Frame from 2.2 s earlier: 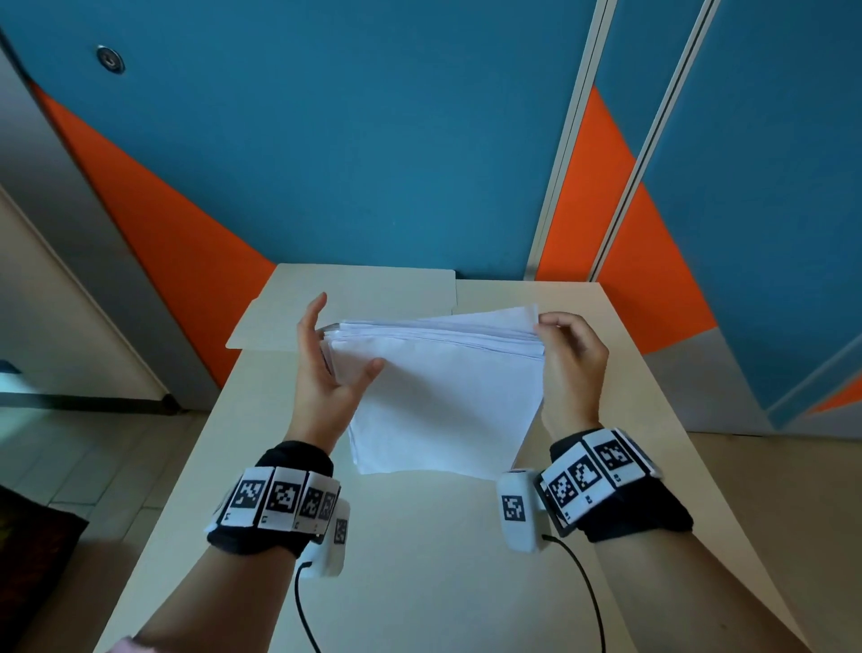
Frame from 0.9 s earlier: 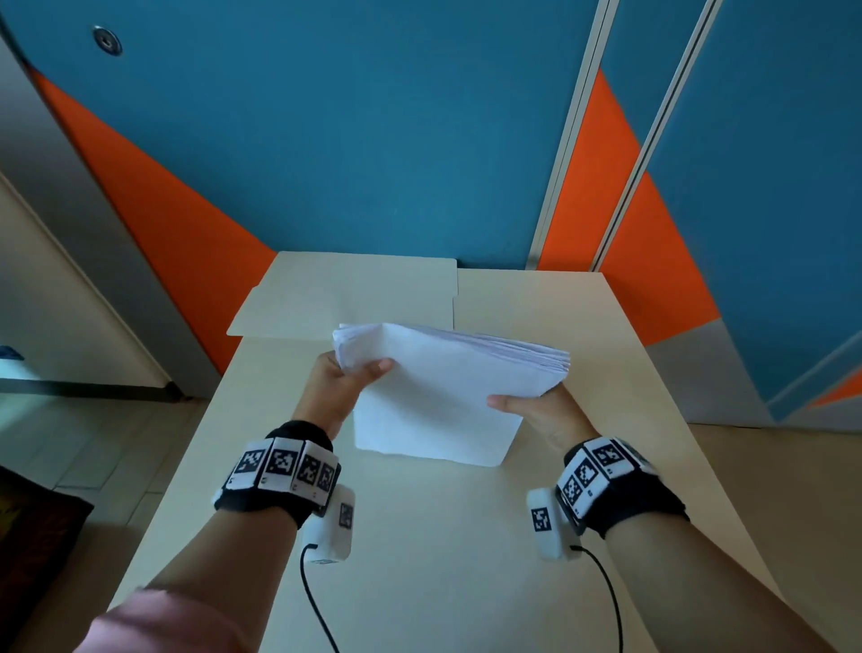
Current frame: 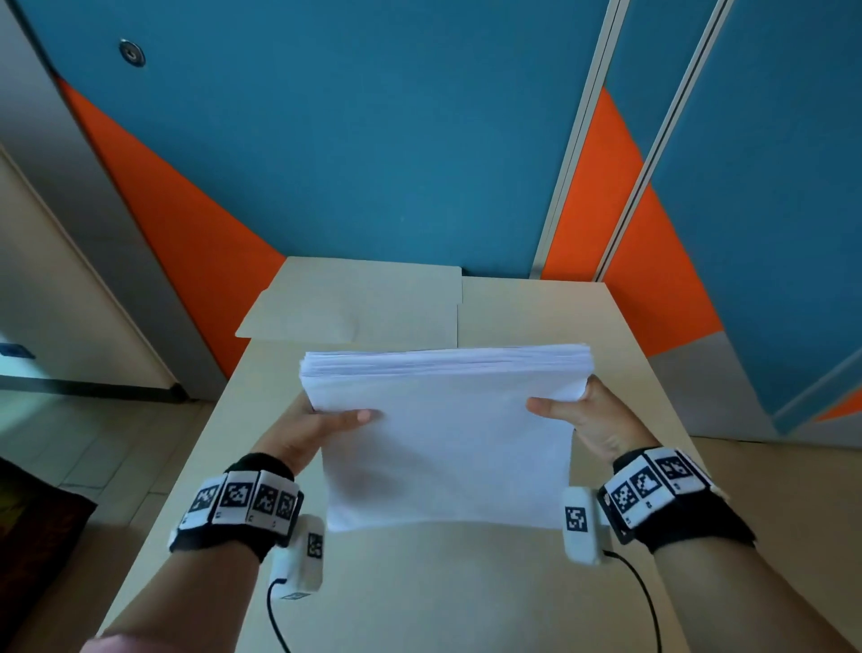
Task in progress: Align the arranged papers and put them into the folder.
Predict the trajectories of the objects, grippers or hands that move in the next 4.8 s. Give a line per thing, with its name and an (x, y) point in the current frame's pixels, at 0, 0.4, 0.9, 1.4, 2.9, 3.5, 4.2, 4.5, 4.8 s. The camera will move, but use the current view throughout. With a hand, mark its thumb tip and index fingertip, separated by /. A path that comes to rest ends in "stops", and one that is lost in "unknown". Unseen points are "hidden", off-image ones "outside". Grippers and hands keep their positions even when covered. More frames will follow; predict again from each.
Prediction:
stack of white papers: (447, 438) (449, 412) (445, 422) (448, 416) (444, 381) (442, 404) (449, 406) stops
left hand: (371, 429)/(375, 385) (384, 411)/(377, 383) (375, 414)/(366, 379) (370, 389)/(365, 344) (401, 385)/(392, 356) (373, 344)/(373, 336) (407, 396)/(396, 355) (408, 398)/(401, 367) (405, 403)/(394, 384)
right hand: (522, 398)/(534, 371) (521, 404)/(527, 381) (520, 405)/(534, 373) (553, 364)/(549, 356) (518, 340)/(525, 311) (524, 326)/(528, 324) (496, 389)/(506, 353) (492, 405)/(501, 374) (484, 415)/(494, 403)

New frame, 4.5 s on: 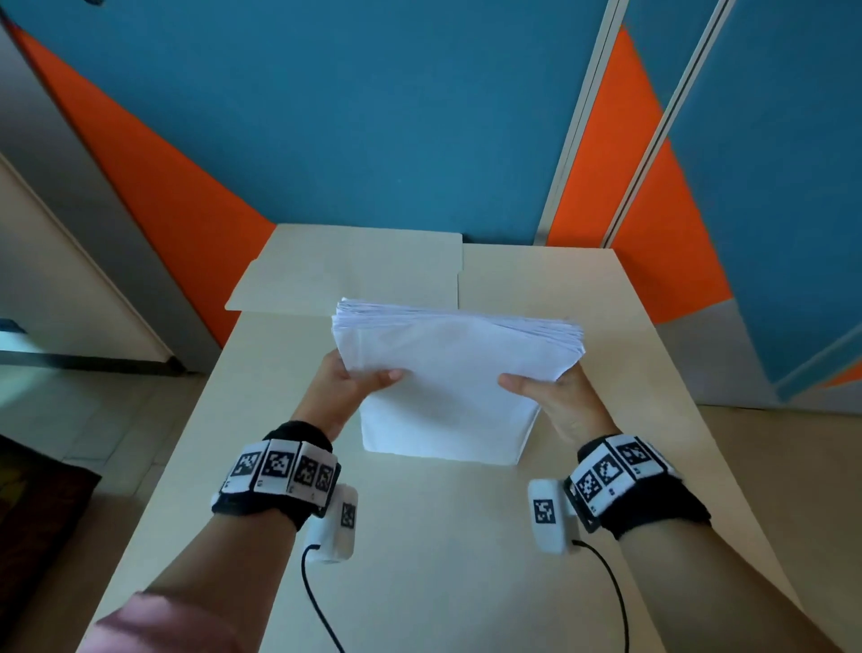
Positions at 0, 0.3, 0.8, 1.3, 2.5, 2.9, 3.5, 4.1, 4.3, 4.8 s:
stack of white papers: (451, 385) (450, 377) (415, 378) (424, 361) (435, 304) (439, 309) (482, 383) (480, 418) (471, 412) (469, 419)
beige manila folder: (353, 271) (353, 271) (353, 271) (353, 271) (365, 275) (374, 298) (396, 397) (396, 423) stops
left hand: (406, 376)/(398, 342) (403, 381)/(391, 360) (374, 375)/(363, 375) (324, 321)/(331, 348) (269, 298)/(247, 299) (286, 350)/(281, 345) (230, 475)/(244, 466) (229, 503)/(230, 495) (227, 500)/(229, 491) (225, 492)/(228, 481)
right hand: (496, 382)/(507, 349) (488, 392)/(498, 378) (464, 396)/(464, 384) (475, 385)/(475, 380) (469, 325)/(468, 331) (478, 331)/(476, 335) (528, 425)/(525, 403) (523, 452)/(522, 447) (517, 447)/(515, 442) (520, 454)/(530, 438)

